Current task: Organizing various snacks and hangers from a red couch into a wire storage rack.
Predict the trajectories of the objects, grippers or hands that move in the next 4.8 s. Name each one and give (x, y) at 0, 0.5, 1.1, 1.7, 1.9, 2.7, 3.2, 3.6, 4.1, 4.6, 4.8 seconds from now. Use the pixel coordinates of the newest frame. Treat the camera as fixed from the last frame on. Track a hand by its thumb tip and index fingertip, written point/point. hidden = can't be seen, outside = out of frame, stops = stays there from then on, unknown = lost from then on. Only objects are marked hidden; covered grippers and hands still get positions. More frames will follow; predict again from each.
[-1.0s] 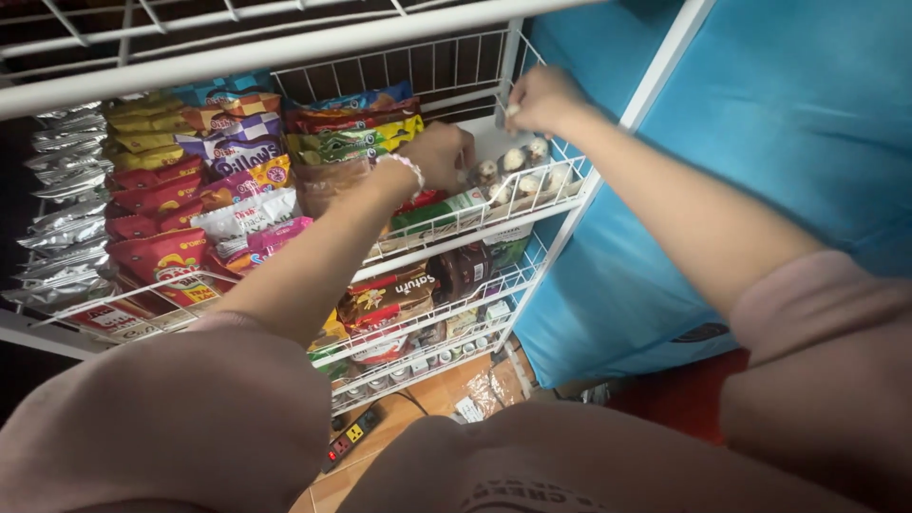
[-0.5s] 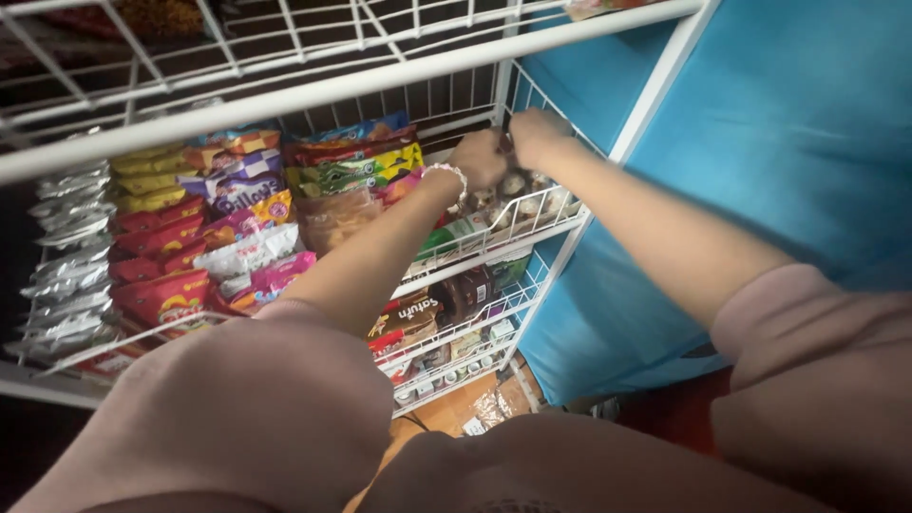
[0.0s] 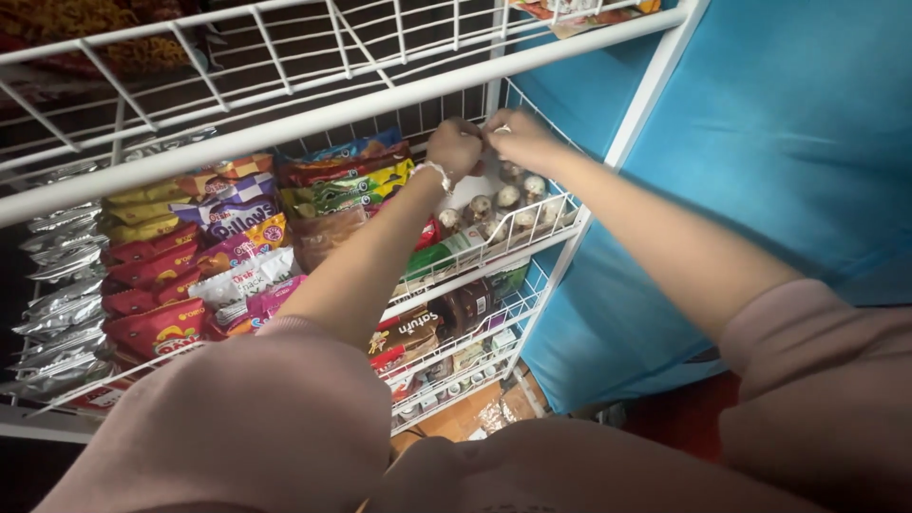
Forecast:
small candy bottle with blue base: hidden hidden hidden hidden hidden hidden hidden outside outside (724, 471) (627, 432)
small candy bottle with lime green base: hidden hidden hidden hidden hidden outside outside outside outside outside (788, 492)
small candy bottle with white ball cap: (487, 140) (487, 153) (492, 165) hidden hidden hidden hidden hidden hidden hidden hidden
left hand: (476, 143)/(478, 131) (490, 168)/(485, 163) (493, 186)/(488, 167) (572, 183)/(579, 179) (683, 339)/(695, 343) outside outside outside outside (730, 466)/(727, 472) (630, 425)/(625, 423)
right hand: (488, 138)/(484, 134) (497, 163)/(485, 149) (511, 164)/(506, 164) (591, 203)/(576, 202) (680, 356)/(672, 359) outside outside outside outside (856, 501)/(823, 492) (781, 462)/(763, 471)

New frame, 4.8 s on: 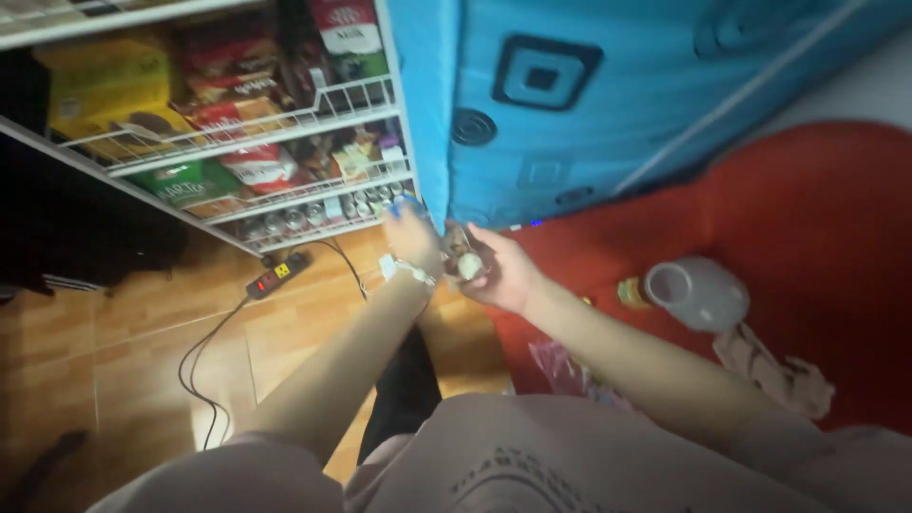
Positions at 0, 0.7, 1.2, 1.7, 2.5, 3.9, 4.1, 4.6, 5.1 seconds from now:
small candy bottle with lime green base: (457, 242) (294, 99) outside outside outside hidden hidden hidden hidden
small candy bottle with white ball cap: (469, 265) (319, 130) outside outside outside outside outside outside hidden
left hand: (402, 203)/(405, 206) outside outside outside outside outside outside outside outside
right hand: (465, 221)/(451, 228) (270, 87)/(315, 91) outside outside outside outside outside outside outside

